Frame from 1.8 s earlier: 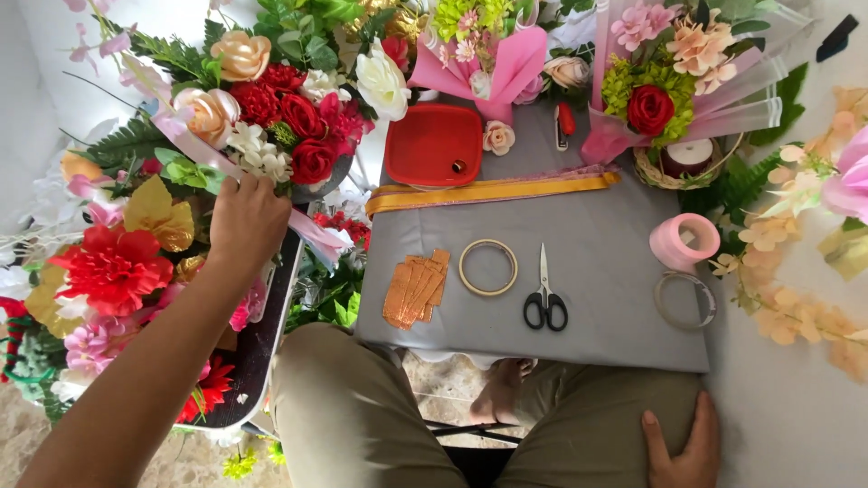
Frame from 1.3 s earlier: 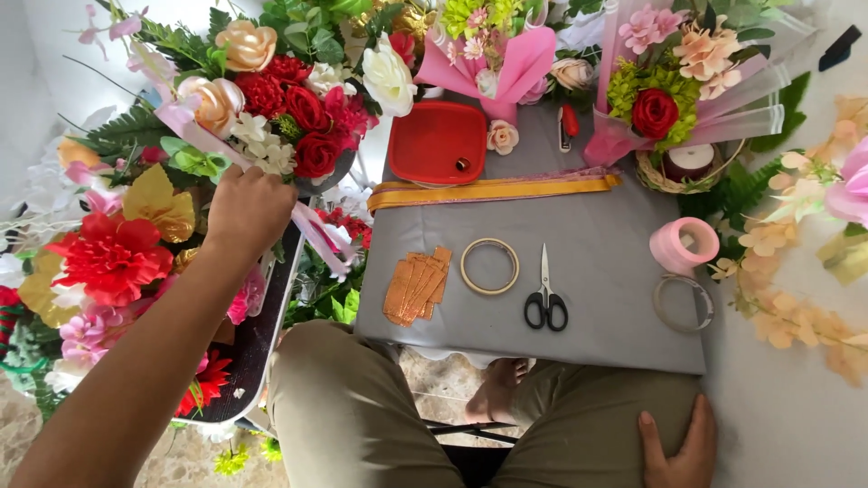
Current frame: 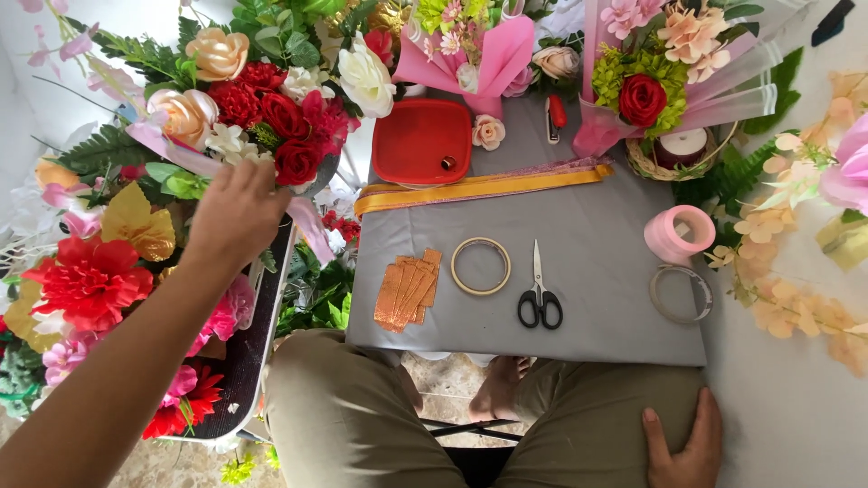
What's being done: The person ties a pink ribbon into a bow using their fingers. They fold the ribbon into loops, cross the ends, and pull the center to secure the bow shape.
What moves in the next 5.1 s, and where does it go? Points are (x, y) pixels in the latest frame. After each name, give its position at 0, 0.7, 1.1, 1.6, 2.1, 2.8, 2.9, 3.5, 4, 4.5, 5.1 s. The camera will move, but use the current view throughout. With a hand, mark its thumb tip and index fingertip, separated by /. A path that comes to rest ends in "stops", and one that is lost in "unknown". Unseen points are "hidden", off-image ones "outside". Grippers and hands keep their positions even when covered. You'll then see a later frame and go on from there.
bundle of colored ribbons: (217, 171) (491, 94) (574, 212) (585, 177) (521, 229) (512, 223) (511, 223) (523, 221) stops
light pink satin ribbon: hidden hidden hidden hidden hidden hidden hidden hidden (518, 236) (529, 235) (547, 255)
left hand: (274, 206)/(279, 194) (455, 79)/(476, 24) (524, 219)/(573, 193) (418, 215)/(434, 209) (409, 258)/(390, 235) (386, 239)/(388, 220) (386, 239)/(390, 217) (421, 252)/(421, 250) (424, 249)/(425, 244) (430, 225)/(432, 217) (500, 256)/(498, 243)
right hand: (650, 415)/(707, 392) (661, 380)/(702, 289) (559, 244)/(553, 179) (735, 182)/(705, 167) (628, 242)/(616, 226) (605, 239)/(598, 222) (600, 241)/(598, 221) (594, 234)/(597, 213) (584, 237)/(588, 216) (573, 236)/(581, 216) (548, 257)/(541, 233)

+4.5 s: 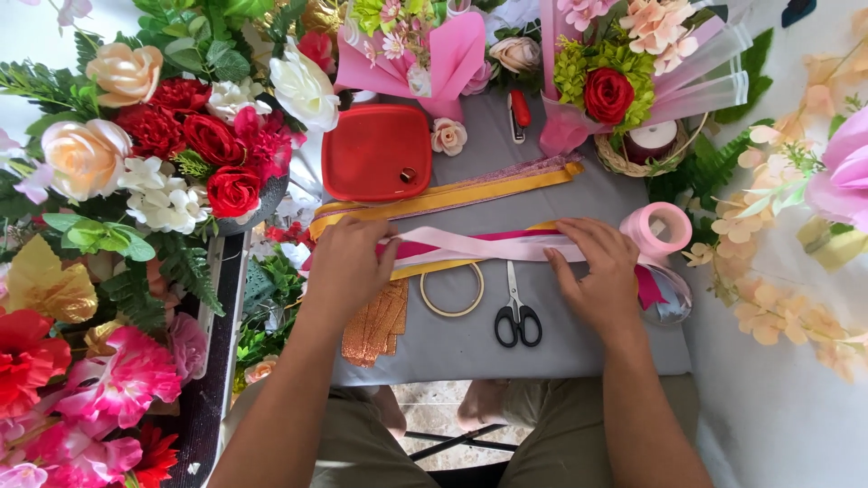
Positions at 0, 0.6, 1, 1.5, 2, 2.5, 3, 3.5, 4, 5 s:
light pink satin ribbon: (502, 249) (521, 282) (560, 261) (523, 274) (512, 287) (509, 303) (514, 289) (506, 311) (528, 301) (526, 305)
left hand: (394, 248)/(396, 239) (470, 287)/(466, 275) (465, 300)/(477, 292) (483, 287)/(494, 282) (510, 324)/(513, 309) (491, 306)/(500, 315) (470, 286)/(491, 251) (468, 289)/(486, 261) (500, 319)/(512, 328) (524, 349)/(530, 347)
right hand: (548, 247)/(555, 225) (522, 281)/(512, 257) (609, 249)/(602, 218) (539, 255)/(550, 212) (514, 274)/(506, 267) (526, 296)/(527, 296) (527, 301)/(516, 299) (499, 315)/(509, 282) (541, 267)/(536, 271) (535, 265)/(530, 263)

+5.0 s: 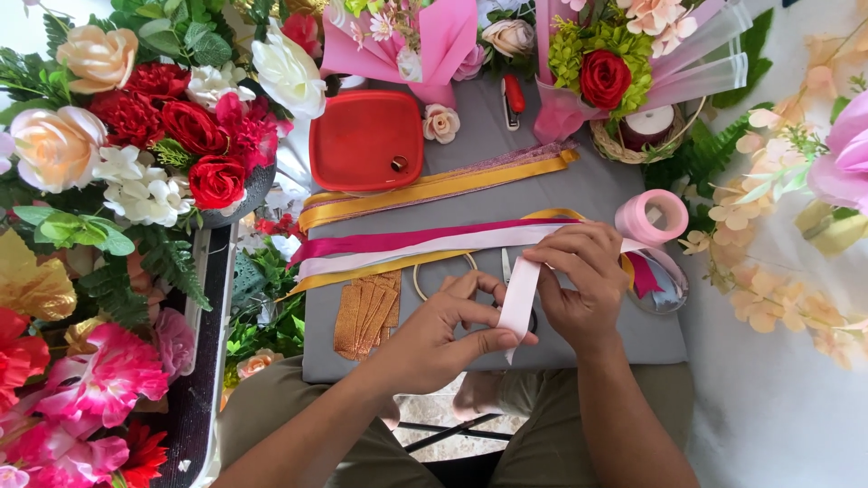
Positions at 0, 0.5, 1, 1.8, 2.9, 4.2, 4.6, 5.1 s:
light pink satin ribbon: (521, 296) (510, 299) (475, 309) (489, 334) (530, 340) (522, 261) (495, 302) (519, 302)
left hand: (519, 341)/(526, 339) (526, 336)/(540, 329) (475, 265)/(492, 269) (479, 260)/(497, 254) (488, 280)/(516, 266) (498, 329)/(495, 340) (495, 316)/(489, 333) (486, 347)/(484, 361)
right hand: (530, 255)/(525, 253) (502, 274)/(496, 267) (468, 317)/(465, 312) (508, 356)/(480, 346) (541, 355)/(533, 346) (549, 247)/(523, 223) (503, 296)/(504, 268) (540, 278)/(526, 273)

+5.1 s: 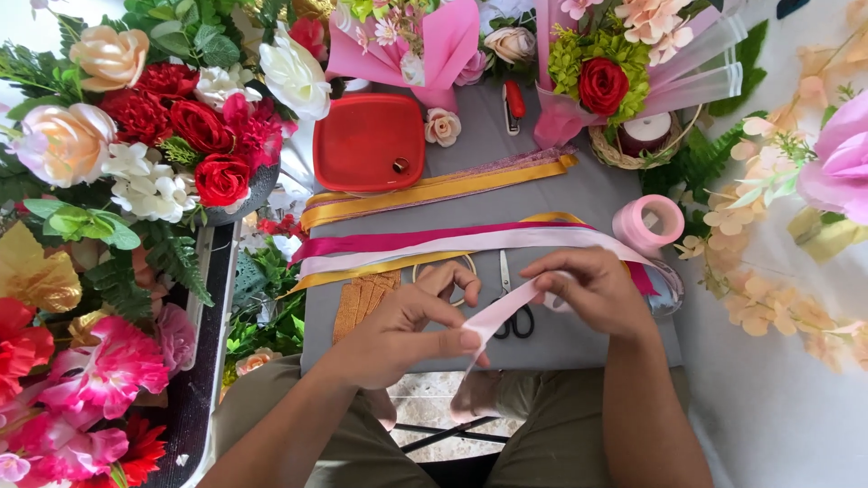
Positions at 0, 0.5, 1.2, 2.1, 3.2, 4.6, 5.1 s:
light pink satin ribbon: (515, 302) (513, 322) (442, 321) (463, 351) (492, 366) (497, 374) (532, 331)
left hand: (482, 344)/(481, 358) (491, 333)/(509, 338) (433, 221)/(451, 200) (474, 270)/(463, 208) (498, 292)/(498, 222) (499, 313)/(501, 247) (507, 364)/(526, 314)
right hand: (537, 280)/(523, 275) (532, 262)/(521, 241) (438, 358)/(443, 350) (470, 413)/(475, 413) (506, 422)/(497, 421) (525, 421)/(515, 416) (566, 299)/(563, 288)

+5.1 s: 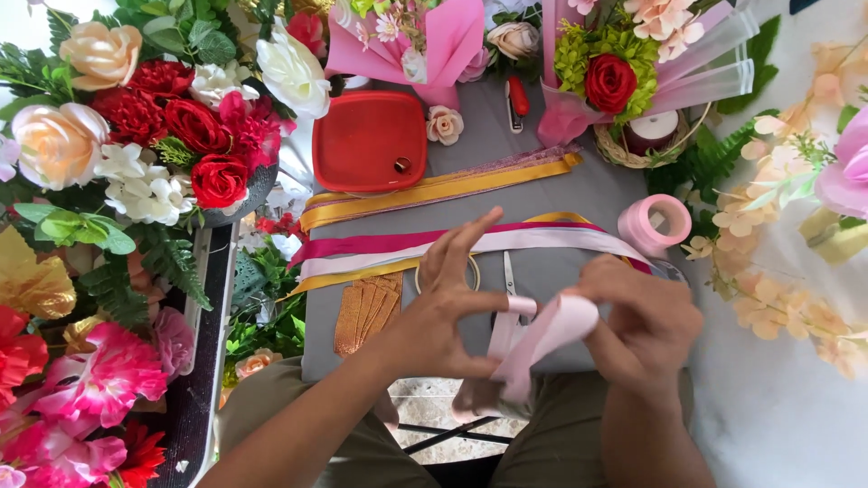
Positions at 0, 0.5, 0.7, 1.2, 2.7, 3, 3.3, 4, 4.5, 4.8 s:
light pink satin ribbon: (540, 336) (533, 326) (531, 325) (494, 323) (505, 268) (510, 281) (512, 295) (474, 237) (468, 245) (478, 245)
left hand: (513, 369)/(533, 318) (520, 441)/(546, 364) (522, 458)/(554, 370) (495, 435)/(521, 339) (531, 317)/(530, 243) (531, 342)/(547, 235) (530, 361)/(550, 265) (503, 256)/(493, 179) (500, 235)/(483, 161) (510, 245)/(492, 201)
right hand: (575, 304)/(572, 292) (544, 236)/(540, 246) (536, 236)/(530, 251) (531, 238)/(513, 245) (515, 257)/(506, 258) (504, 253)/(495, 242) (498, 246)/(494, 239) (467, 295)/(472, 303) (476, 370)/(483, 356) (505, 390)/(493, 380)

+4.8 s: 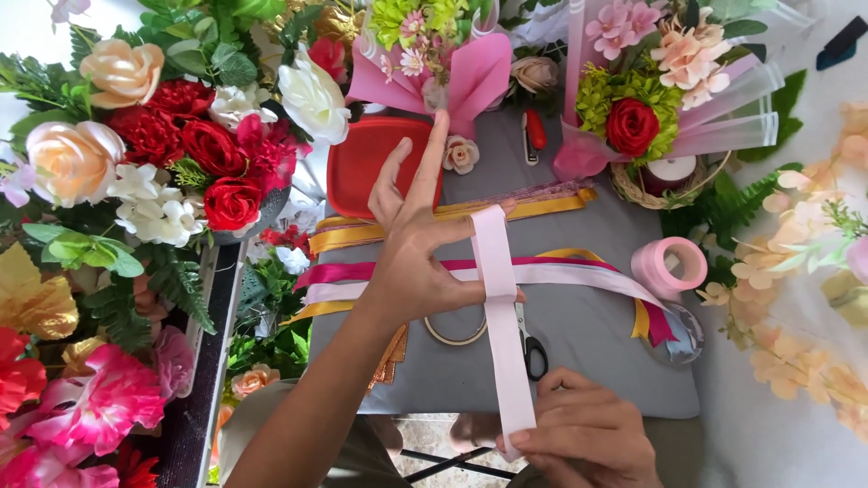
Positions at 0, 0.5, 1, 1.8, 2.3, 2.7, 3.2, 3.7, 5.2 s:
light pink satin ribbon: (499, 291) (525, 312) (547, 289) (533, 349) (514, 317) (511, 289) (524, 302) (493, 297) (538, 311)
left hand: (531, 292)/(515, 245) (549, 320)/(544, 255) (559, 369)/(538, 307) (547, 418)/(572, 317) (539, 380)/(551, 280) (530, 344)/(533, 253) (543, 349)/(545, 269) (484, 359)/(536, 267) (547, 346)/(560, 276)
right hand: (524, 450)/(511, 438) (561, 413)/(558, 390) (561, 222)/(565, 218) (537, 219)/(538, 199) (551, 321)/(545, 319) (656, 313)/(662, 317) (588, 319)/(587, 319) (626, 316)/(630, 325) (531, 335)/(542, 333)

